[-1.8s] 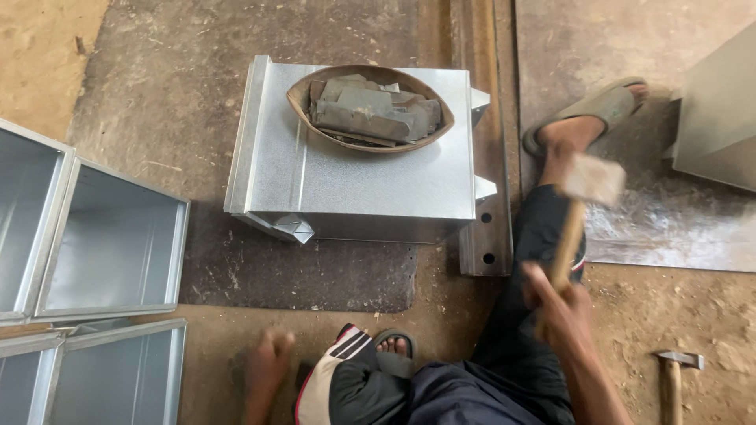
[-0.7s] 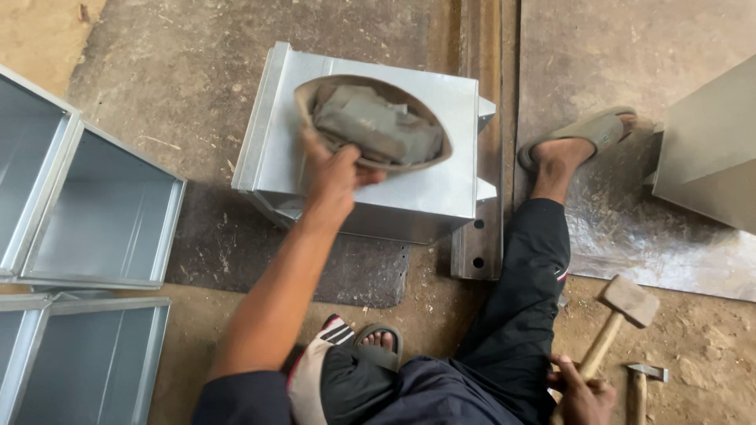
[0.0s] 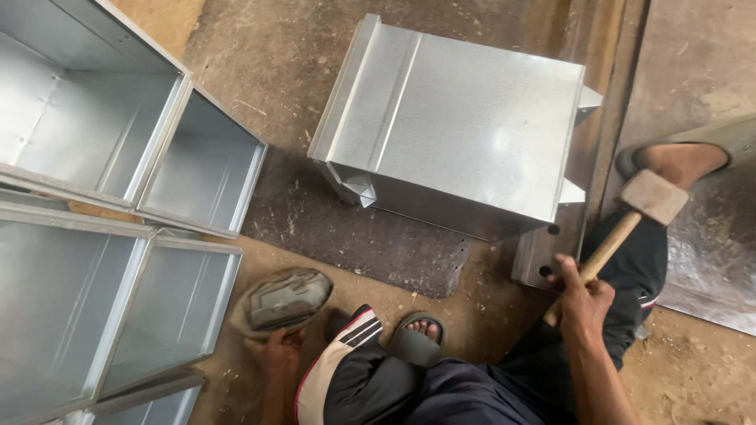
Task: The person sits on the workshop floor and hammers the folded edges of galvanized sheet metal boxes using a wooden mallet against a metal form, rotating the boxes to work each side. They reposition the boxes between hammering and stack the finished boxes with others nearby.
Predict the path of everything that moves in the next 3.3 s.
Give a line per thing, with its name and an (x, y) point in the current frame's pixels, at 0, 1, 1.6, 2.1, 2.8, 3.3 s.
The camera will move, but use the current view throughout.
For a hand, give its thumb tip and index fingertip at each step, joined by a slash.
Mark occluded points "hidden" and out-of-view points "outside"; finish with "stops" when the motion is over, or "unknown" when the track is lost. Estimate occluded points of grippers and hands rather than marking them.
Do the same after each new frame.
galvanized sheet metal box: (451, 132) (451, 132) (389, 168) (411, 180) (403, 176) (419, 145)
oval bowl of metal scraps: (281, 303) (304, 303) stops
wooden mallet: (626, 227) hidden (534, 141) (590, 163) (550, 224) (607, 175)
left hand: (283, 322)/(254, 310) (319, 188)/(329, 187) (280, 136)/(265, 123) (251, 228)/(265, 214) (263, 213)/(282, 225) (311, 138)/(292, 115)
right hand: (566, 260)/(557, 260) (546, 195)/(544, 214) (522, 188)/(525, 210) (542, 202)/(544, 235) (503, 274)/(503, 273) (545, 233)/(529, 239)

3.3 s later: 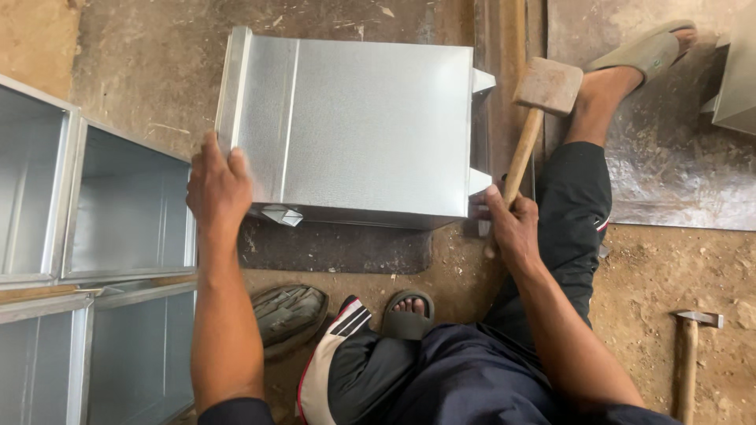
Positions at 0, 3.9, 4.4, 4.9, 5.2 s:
galvanized sheet metal box: (351, 130) (342, 156) stops
wooden mallet: (534, 118) hidden hidden hidden (543, 221)
flat steel forming tool with handle: hidden (321, 328) (335, 275) (426, 232) (437, 249)
left hand: (235, 150)/(207, 130) (337, 327)/(333, 344) (347, 280)/(355, 286) (428, 240)/(433, 254) (438, 249)/(449, 253)

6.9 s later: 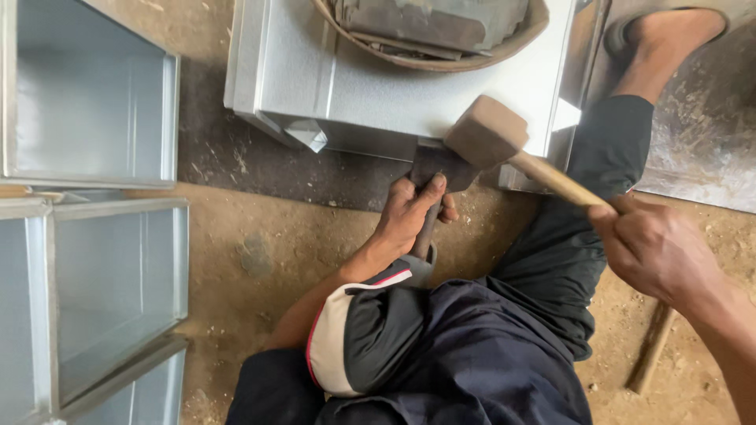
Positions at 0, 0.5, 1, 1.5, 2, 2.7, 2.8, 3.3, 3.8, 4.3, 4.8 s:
wooden mallet: (522, 159) (475, 146) (441, 120) (420, 91) (385, 70) (336, 47) (328, 65) (363, 80) (420, 85) (475, 99) (512, 107)
flat steel forming tool with handle: (439, 179) (401, 175) (365, 165) (344, 157) (317, 142) (292, 122) (294, 124) (321, 133) (364, 137) (409, 142) (444, 148)
left hand: (440, 180)/(445, 190) (405, 173)/(412, 184) (370, 163)/(375, 174) (349, 152)/(355, 164) (322, 140)/(331, 153) (301, 124)/(308, 137) (302, 124)/(309, 137) (325, 130)/(329, 142) (362, 136)/(366, 148) (400, 143)/(404, 155) (430, 149)/(434, 159)
right hand: (612, 207)/(623, 233) (562, 187)/(584, 220) (522, 164)/(546, 196) (497, 154)/(508, 165) (461, 128)/(486, 154) (419, 101)/(458, 139) (417, 101)/(456, 136) (455, 115)/(484, 152) (506, 134)/(530, 169) (553, 156)/(577, 194) (584, 170)/(604, 204)

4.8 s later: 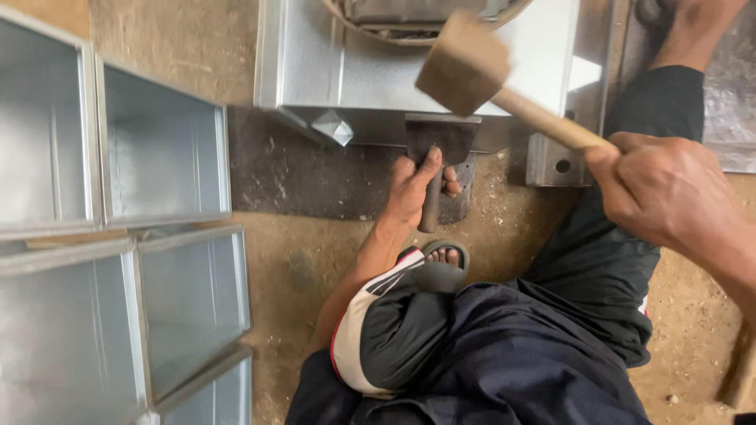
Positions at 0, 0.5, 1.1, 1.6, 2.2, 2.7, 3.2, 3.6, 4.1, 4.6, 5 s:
galvanized sheet metal box: (419, 38) (419, 38) (419, 38) (419, 38) (419, 38) (419, 38) (336, 66) (264, 43) (318, 46) (306, 46) (295, 40)
wooden mallet: (506, 99) (564, 92) (575, 115) (597, 113) (606, 174) (606, 75) (542, 72) outside (556, 13) (501, 60) outside
flat steel forming tool with handle: (439, 151) (469, 153) (495, 153) (511, 148) (372, 252) (363, 264) stops
left hand: (435, 153)/(443, 162) (466, 154)/(473, 165) (494, 154)/(501, 162) (508, 148)/(518, 158) (377, 235)/(369, 239) (236, 91)/(251, 76) (239, 190)/(268, 173) (285, 208)/(287, 190) (408, 178)/(410, 171) (235, 103)/(253, 91) (293, 163)/(306, 155)
right hand: (593, 152)/(628, 186) (638, 157)/(674, 197) (673, 168)/(703, 213) (694, 175)/(724, 226) (616, 244)/(605, 273) (584, 74)/(593, 45) (511, 82)/(510, 64) outside (498, 128)/(494, 114) (444, 161)/(456, 132) (499, 90)/(500, 106)

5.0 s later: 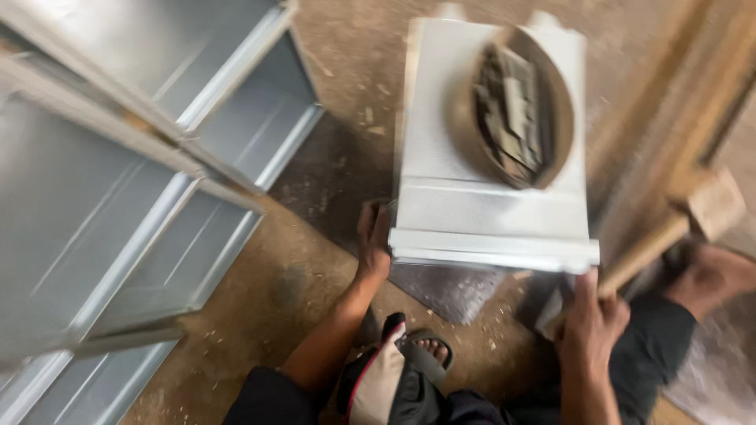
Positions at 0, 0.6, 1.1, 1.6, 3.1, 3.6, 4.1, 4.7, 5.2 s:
galvanized sheet metal box: (494, 148) (503, 169) (513, 178) (588, 210) (564, 226) stops
wooden mallet: (673, 230) (665, 261) (674, 272) (728, 309) (653, 395) (645, 395) (709, 375) (657, 369) (639, 355)
flat steel forming tool with handle: (366, 328) (366, 328) (366, 328) (366, 328) (366, 328) (358, 310) (445, 300) (537, 337) (539, 338)
left hand: (383, 210)/(393, 209) (413, 242)/(407, 230) (372, 191)/(357, 174) (398, 213)/(386, 186) (362, 334)/(355, 324) (387, 332)/(380, 333) (441, 311)/(430, 320) (540, 341)/(538, 346) (542, 343)/(542, 348)
right hand: (590, 268)/(575, 276) (581, 301)/(572, 293) (589, 318)/(574, 334) (634, 344)/(615, 342) (607, 399)/(603, 401) (606, 385)/(599, 384) outside outside outside

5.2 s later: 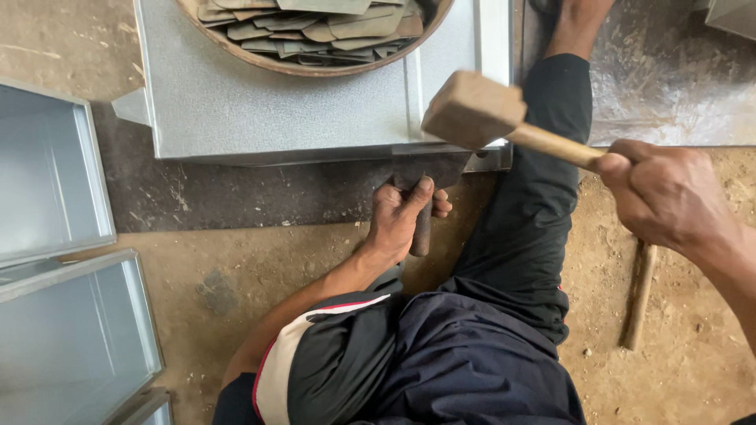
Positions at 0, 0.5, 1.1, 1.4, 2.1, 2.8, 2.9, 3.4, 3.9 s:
wooden mallet: (515, 130) (509, 113) (503, 80) (438, 91) (372, 72) (266, 104) (252, 71) (224, 76) (205, 87)
flat steel forming tool with handle: (428, 179) (416, 179) (386, 176) (363, 175) (317, 171) (260, 170) (250, 168) (231, 168) (233, 163)
left hand: (427, 184)/(435, 186) (413, 183)/(421, 186) (382, 182)/(393, 187) (361, 180)/(374, 190) (312, 177)/(326, 186) (257, 173)/(270, 179) (247, 172)/(261, 179) (228, 169)/(241, 178) (231, 167)/(242, 175)
right hand: (613, 158)/(624, 184) (603, 142)/(606, 165) (550, 125)/(562, 154) (523, 125)/(541, 157) (452, 113)/(482, 149) (361, 113)/(403, 136) (347, 107)/(385, 131) (322, 103)/(371, 135) (306, 106)/(365, 137)

